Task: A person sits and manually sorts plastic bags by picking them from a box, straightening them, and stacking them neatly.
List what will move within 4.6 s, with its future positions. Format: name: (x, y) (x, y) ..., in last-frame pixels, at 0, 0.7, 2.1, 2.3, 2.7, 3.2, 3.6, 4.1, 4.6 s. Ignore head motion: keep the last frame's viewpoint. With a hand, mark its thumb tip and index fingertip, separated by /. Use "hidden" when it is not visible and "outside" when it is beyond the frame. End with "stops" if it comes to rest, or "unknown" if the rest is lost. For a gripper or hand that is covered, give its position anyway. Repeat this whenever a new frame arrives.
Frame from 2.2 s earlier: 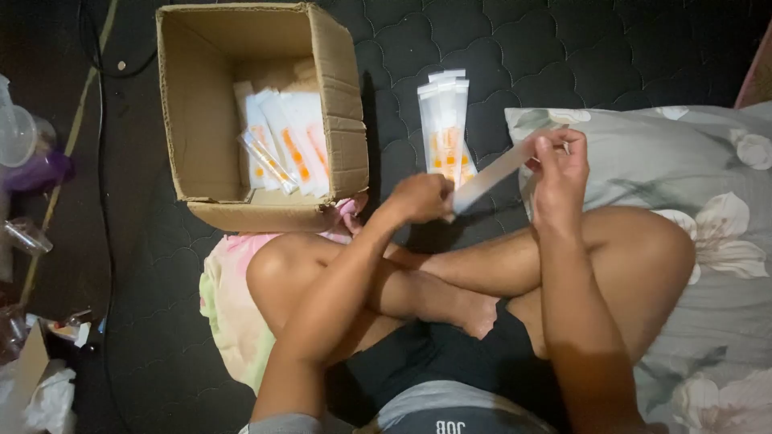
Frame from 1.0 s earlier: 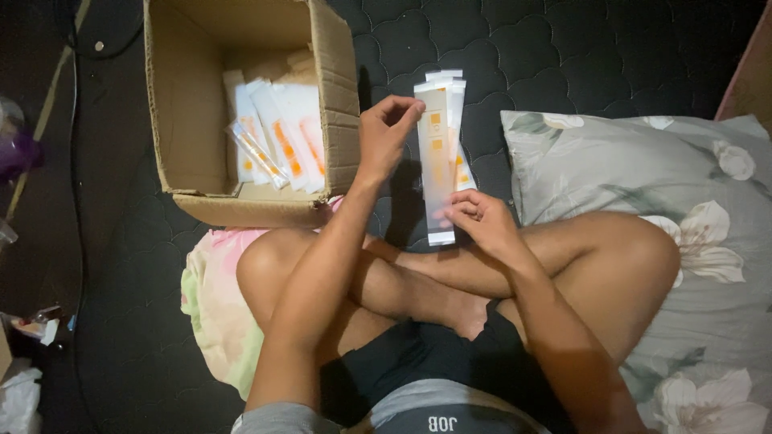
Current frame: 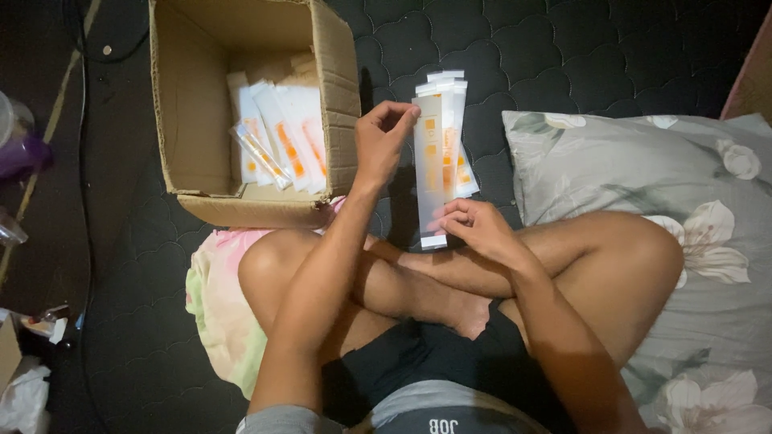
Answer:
translucent plastic bag with orange print: (429, 171) (432, 161) (431, 152) (426, 150) (427, 154) (424, 147) (428, 130) (430, 140) (430, 126)
left hand: (417, 108)/(417, 108) (406, 105)/(405, 103) (417, 114)/(416, 115) (413, 110)/(412, 112) (414, 112)/(414, 113) (411, 107)/(413, 111) (418, 95)/(419, 96) (412, 112)/(413, 107) (399, 48)/(397, 31)
right hand: (444, 223)/(434, 215) (456, 212)/(450, 211) (452, 206)/(443, 206) (452, 217)/(442, 217) (449, 223)/(440, 225) (441, 212)/(435, 215) (434, 199)/(430, 193) (430, 195)/(433, 190) (402, 187)/(404, 163)

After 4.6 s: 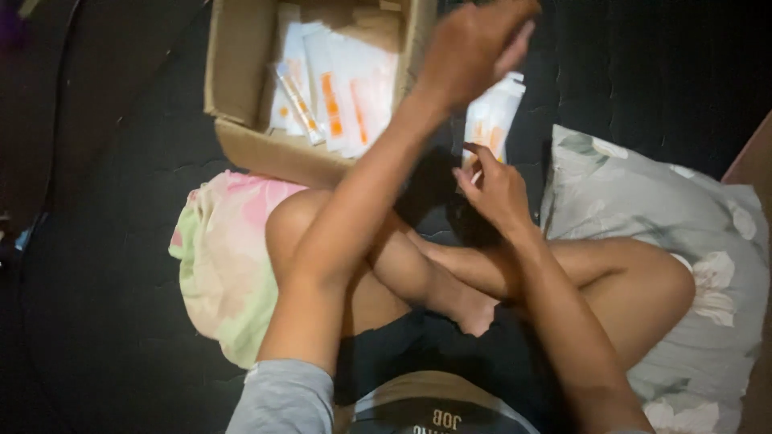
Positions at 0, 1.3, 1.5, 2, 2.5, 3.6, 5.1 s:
translucent plastic bag with orange print: hidden (346, 54) (355, 69) (514, 166) (504, 166) (531, 138) (531, 145)
left hand: (528, 29)/(536, 10) (318, 15)/(326, 7) (319, 23)/(334, 19) (478, 153)/(478, 149) (495, 156)/(499, 150) (486, 110)/(484, 106) (487, 121)/(491, 115)
right hand: (458, 174)/(465, 150) (337, 57)/(333, 58) (371, 84)/(368, 67) (555, 180)/(553, 167) (515, 172)/(515, 164) (597, 156)/(595, 149) (586, 165)/(593, 158)

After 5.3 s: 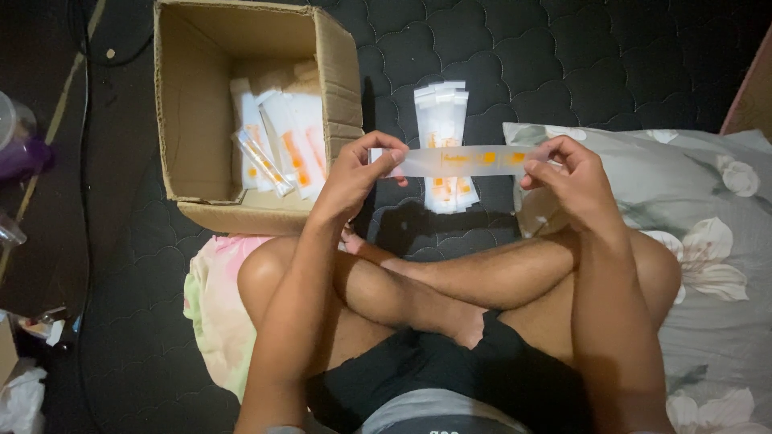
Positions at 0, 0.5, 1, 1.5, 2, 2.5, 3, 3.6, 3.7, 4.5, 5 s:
translucent plastic bag with orange print: (458, 162) (472, 198) (461, 184) (463, 172) (450, 181) (443, 183) (441, 183) (442, 184) (443, 185) (509, 133) (502, 182)
left hand: (404, 155)/(408, 148) (428, 230)/(428, 222) (457, 192)/(455, 182) (457, 138)/(458, 138) (437, 118)/(438, 116) (434, 122)/(434, 118) (433, 119)/(435, 117) (434, 121)/(435, 119) (434, 122)/(435, 119) (425, 140)/(426, 136) (436, 170)/(438, 167)
right hand: (526, 165)/(534, 156) (503, 163)/(511, 158) (461, 183)/(474, 163) (462, 183)/(475, 155) (454, 225)/(456, 194) (443, 243)/(446, 218) (444, 242)/(445, 216) (444, 243)/(441, 220) (445, 243)/(442, 220) (593, 167)/(550, 156) (477, 172)/(481, 177)

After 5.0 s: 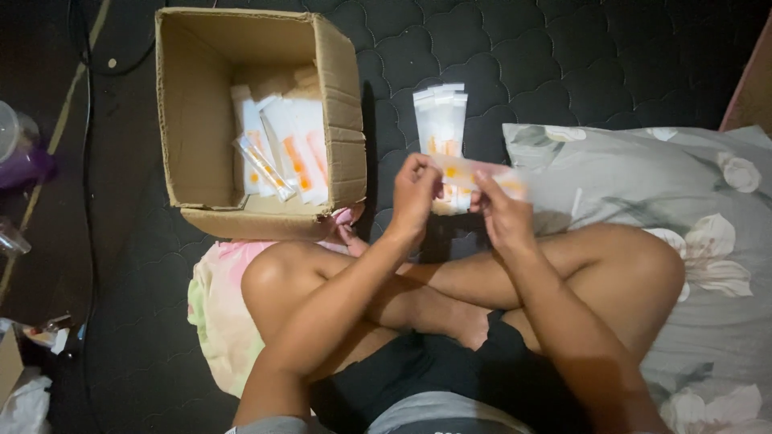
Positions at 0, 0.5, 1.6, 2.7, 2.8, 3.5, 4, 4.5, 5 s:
translucent plastic bag with orange print: (502, 182) (472, 149) (485, 141) (484, 144) (484, 144) (482, 176) (453, 186) (440, 169) (437, 167)
left hand: (436, 172)/(438, 169) (399, 153)/(398, 148) (408, 137)/(410, 135) (405, 138)/(409, 131) (406, 138)/(410, 131) (458, 190)/(466, 169) (449, 141)/(448, 137) (430, 120)/(430, 117) (425, 117)/(426, 114)
right hand: (477, 173)/(481, 178) (522, 151)/(525, 153) (537, 146)/(539, 148) (533, 152)/(539, 150) (532, 152)/(538, 151) (485, 171)/(494, 164) (460, 194)/(465, 173) (451, 243)/(448, 219) (448, 242)/(445, 223)

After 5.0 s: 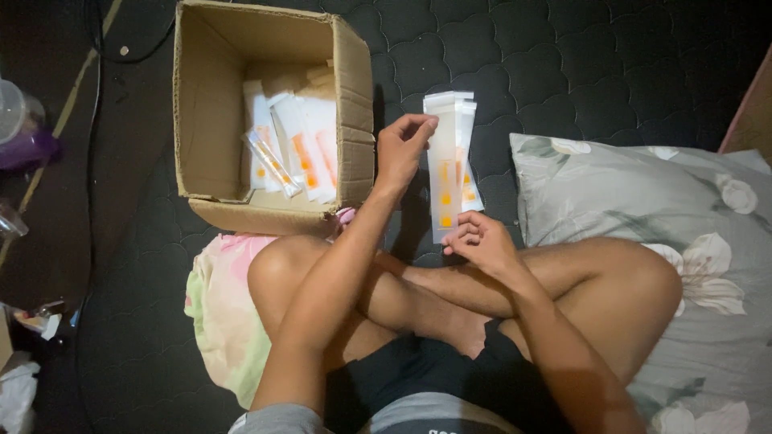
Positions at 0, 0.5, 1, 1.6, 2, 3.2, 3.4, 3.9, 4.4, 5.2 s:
translucent plastic bag with orange print: (444, 170) (441, 167) (438, 166) (437, 167) (436, 173) (449, 185) (440, 178) (442, 179) (443, 178) (449, 165)
left hand: (436, 120)/(437, 117) (435, 119)/(436, 116) (433, 118)/(434, 115) (431, 121)/(431, 117) (426, 133)/(420, 123) (442, 129)/(441, 128) (431, 121)/(429, 122) (436, 122)/(435, 121) (439, 123)/(436, 122) (419, 115)/(421, 114)
right hand: (451, 245)/(449, 225) (447, 244)/(446, 226) (447, 243)/(444, 223) (443, 242)/(446, 231) (443, 232)/(446, 228) (447, 215)/(447, 207) (445, 233)/(442, 226) (448, 235)/(444, 230) (446, 238)/(440, 230) (468, 212)/(471, 204)

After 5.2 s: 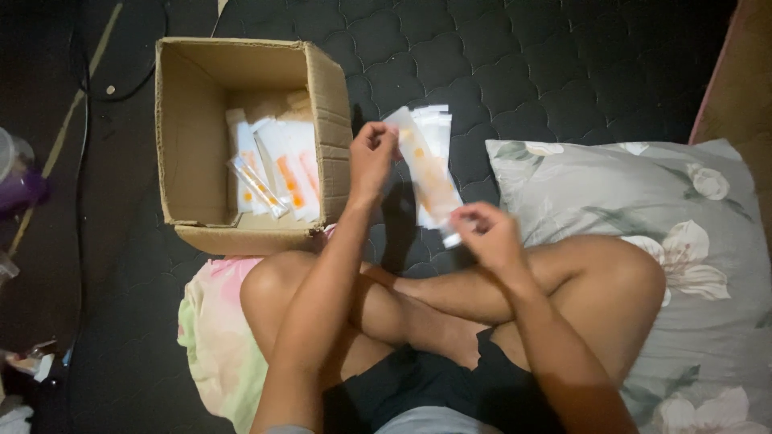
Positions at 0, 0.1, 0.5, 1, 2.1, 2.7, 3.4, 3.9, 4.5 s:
translucent plastic bag with orange print: (428, 176) (441, 162) (481, 173) (494, 204) (472, 173) (472, 174) (479, 173) (479, 191) (458, 205)
left hand: (395, 131)/(397, 130) (390, 134)/(392, 130) (431, 176)/(431, 173) (450, 198)/(451, 196) (392, 161)/(394, 154) (393, 157)/(397, 150) (394, 160)/(400, 156) (441, 208)/(452, 181) (453, 179)/(455, 189)
right hand: (450, 221)/(453, 213) (483, 195)/(503, 182) (524, 197)/(500, 196) (452, 205)/(453, 206) (513, 178)/(521, 175) (515, 179)/(524, 177) (520, 177)/(531, 176) (477, 193)/(489, 192) (460, 202)/(472, 181)

